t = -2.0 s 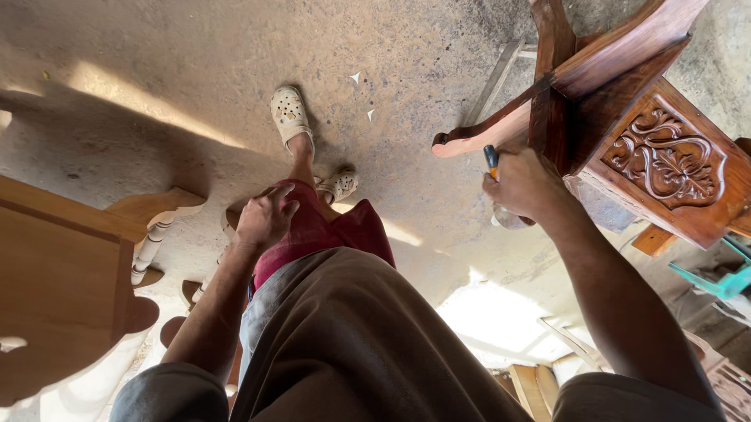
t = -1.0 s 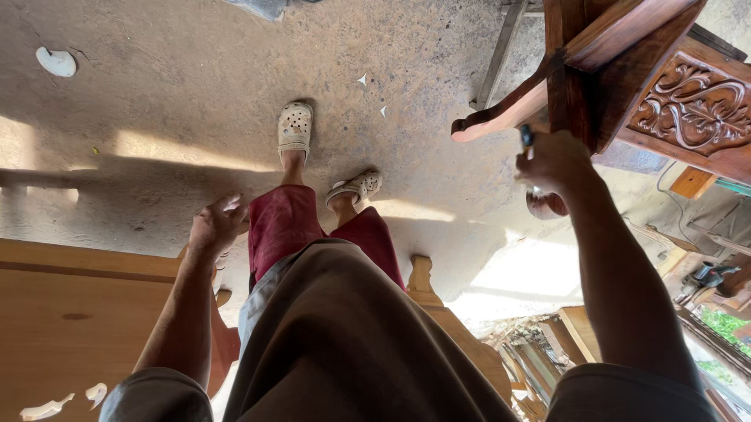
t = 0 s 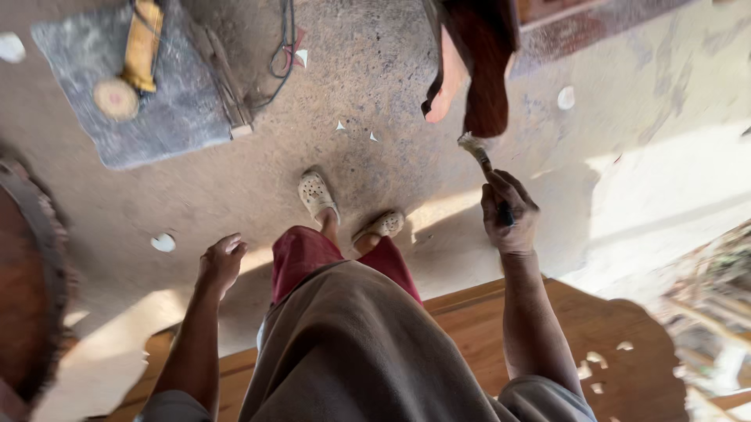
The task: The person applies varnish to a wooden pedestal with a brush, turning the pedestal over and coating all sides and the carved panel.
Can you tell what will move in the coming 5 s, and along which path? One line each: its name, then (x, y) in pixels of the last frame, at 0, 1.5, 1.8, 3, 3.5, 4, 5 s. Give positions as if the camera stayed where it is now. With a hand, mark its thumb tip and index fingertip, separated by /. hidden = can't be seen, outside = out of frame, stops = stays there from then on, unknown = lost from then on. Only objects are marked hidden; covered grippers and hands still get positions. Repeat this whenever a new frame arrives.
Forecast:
paintbrush with orange and black handle: (488, 172) (468, 106) (458, 111) (461, 132) (454, 163) (424, 177) (429, 174)
left hand: (245, 243)/(237, 235) (254, 248)/(242, 238) (253, 250)/(241, 241) (242, 259)/(233, 251) (217, 234)/(210, 224) (212, 225)/(206, 215) (211, 224)/(205, 214)
right hand: (492, 184)/(494, 173) (464, 126)/(461, 119) (461, 131)/(454, 122) (443, 148)/(446, 140) (443, 173)/(450, 166) (427, 190)/(431, 181) (443, 183)/(439, 181)

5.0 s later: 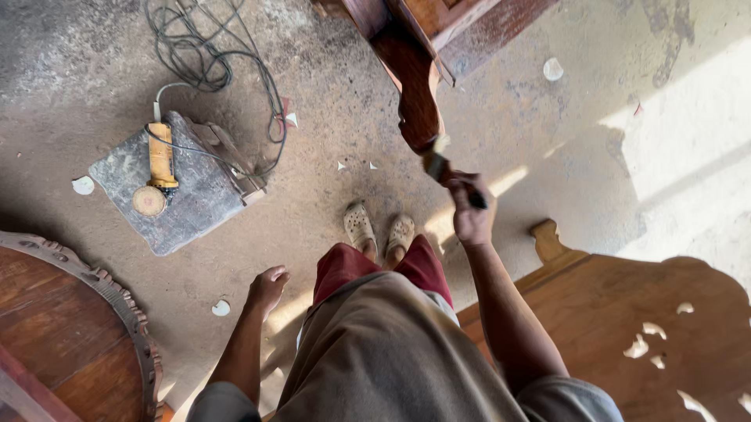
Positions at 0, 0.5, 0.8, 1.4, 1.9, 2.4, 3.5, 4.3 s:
paintbrush with orange and black handle: (449, 176) (427, 175) (480, 120) (446, 116) (503, 122) (525, 47) outside outside
left hand: (288, 273)/(283, 266) (297, 275)/(291, 270) (310, 277)/(305, 275) (381, 318)/(371, 312) (386, 274)/(377, 269) (433, 253)/(423, 252) (541, 50)/(524, 38) (583, 7)/outside
right hand: (465, 180)/(462, 179) (434, 180)/(435, 176) (494, 135)/(490, 135) (447, 126)/(445, 125) (514, 119)/(507, 117) (534, 54)/(527, 45) outside outside

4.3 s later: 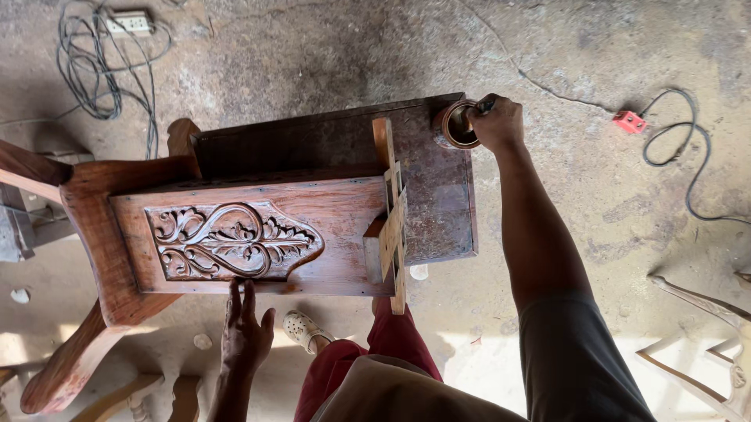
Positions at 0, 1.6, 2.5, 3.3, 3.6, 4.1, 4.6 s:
paintbrush with orange and black handle: (472, 115) hidden outside outside outside (56, 369) (80, 399)
left hand: (272, 311)/(247, 279) outside outside outside outside outside outside
right hand: (469, 110)/(480, 112) (370, 345)/(374, 324) outside outside outside (62, 388)/(67, 376) (86, 415)/(98, 395)

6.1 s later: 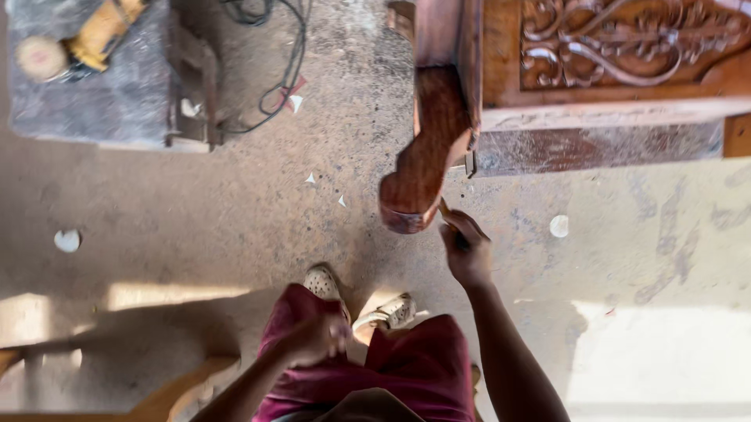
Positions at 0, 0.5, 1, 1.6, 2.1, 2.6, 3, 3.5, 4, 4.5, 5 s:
paintbrush with orange and black handle: (447, 216) (438, 148) (433, 110) (438, 90) (442, 72) (423, 88) (439, 103) (458, 122) (442, 164) (442, 180) (426, 192)
left hand: (339, 342)/(344, 340) (353, 222)/(353, 209) (360, 210)/(361, 192) (372, 212)/(371, 196) (370, 204)/(371, 188) (372, 205)/(372, 186) (382, 202)/(385, 183) (384, 198)/(386, 181) (387, 196)/(389, 177) (401, 152)/(405, 147) (395, 140)/(412, 146)
right hand: (446, 229)/(449, 217) (420, 168)/(421, 162) (426, 125)/(415, 114) (425, 107)/(427, 90) (433, 119)/(429, 96) (434, 126)/(421, 113) (426, 108)/(443, 75) (445, 149)/(450, 145) (436, 192)/(435, 192) (434, 200)/(431, 195) (431, 201)/(432, 195)

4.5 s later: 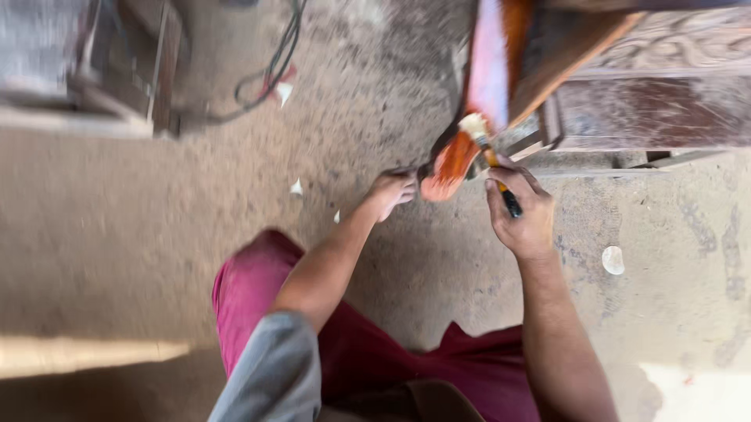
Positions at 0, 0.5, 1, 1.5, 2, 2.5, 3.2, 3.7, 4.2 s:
paintbrush with orange and black handle: (492, 162) (467, 186) (448, 229) (503, 184) (453, 228) (491, 203) hidden hidden hidden
left hand: (411, 179)/(415, 176) (410, 155)/(425, 170) (409, 155)/(417, 165) (406, 164)/(413, 174) (420, 154)/(419, 163) (435, 134)/(426, 133) (654, 9)/outside (662, 2)/outside (654, 16)/outside
right hand: (479, 192)/(477, 183) (474, 197)/(475, 188) (465, 244)/(462, 237) (492, 205)/(493, 197) (460, 245)/(457, 236) (493, 223)/(490, 218) (481, 95)/(485, 57) (467, 60)/(479, 33) (487, 84)/(502, 61)

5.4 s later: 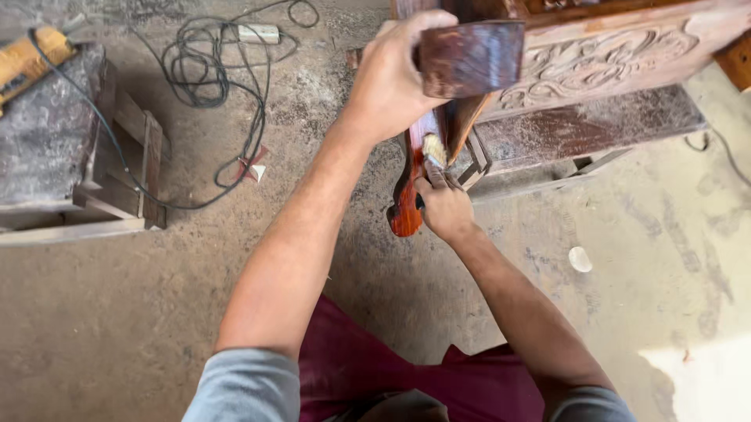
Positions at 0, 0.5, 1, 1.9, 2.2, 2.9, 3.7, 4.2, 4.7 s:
paintbrush with orange and black handle: (431, 168) (408, 183) (396, 224) (385, 256) (402, 289) (439, 226) (696, 167) outside (715, 133)
left hand: (472, 97)/(454, 28) (472, 95)/(449, 22) (443, 98)/(430, 87) (445, 106)/(422, 83) unknown
right hand: (427, 195)/(419, 177) (419, 196)/(408, 187) (392, 255)/(390, 246) (388, 276)/(383, 266) (409, 295)/(403, 292) (433, 243)/(434, 234) (686, 172)/(682, 161) outside (683, 112)/(672, 125)

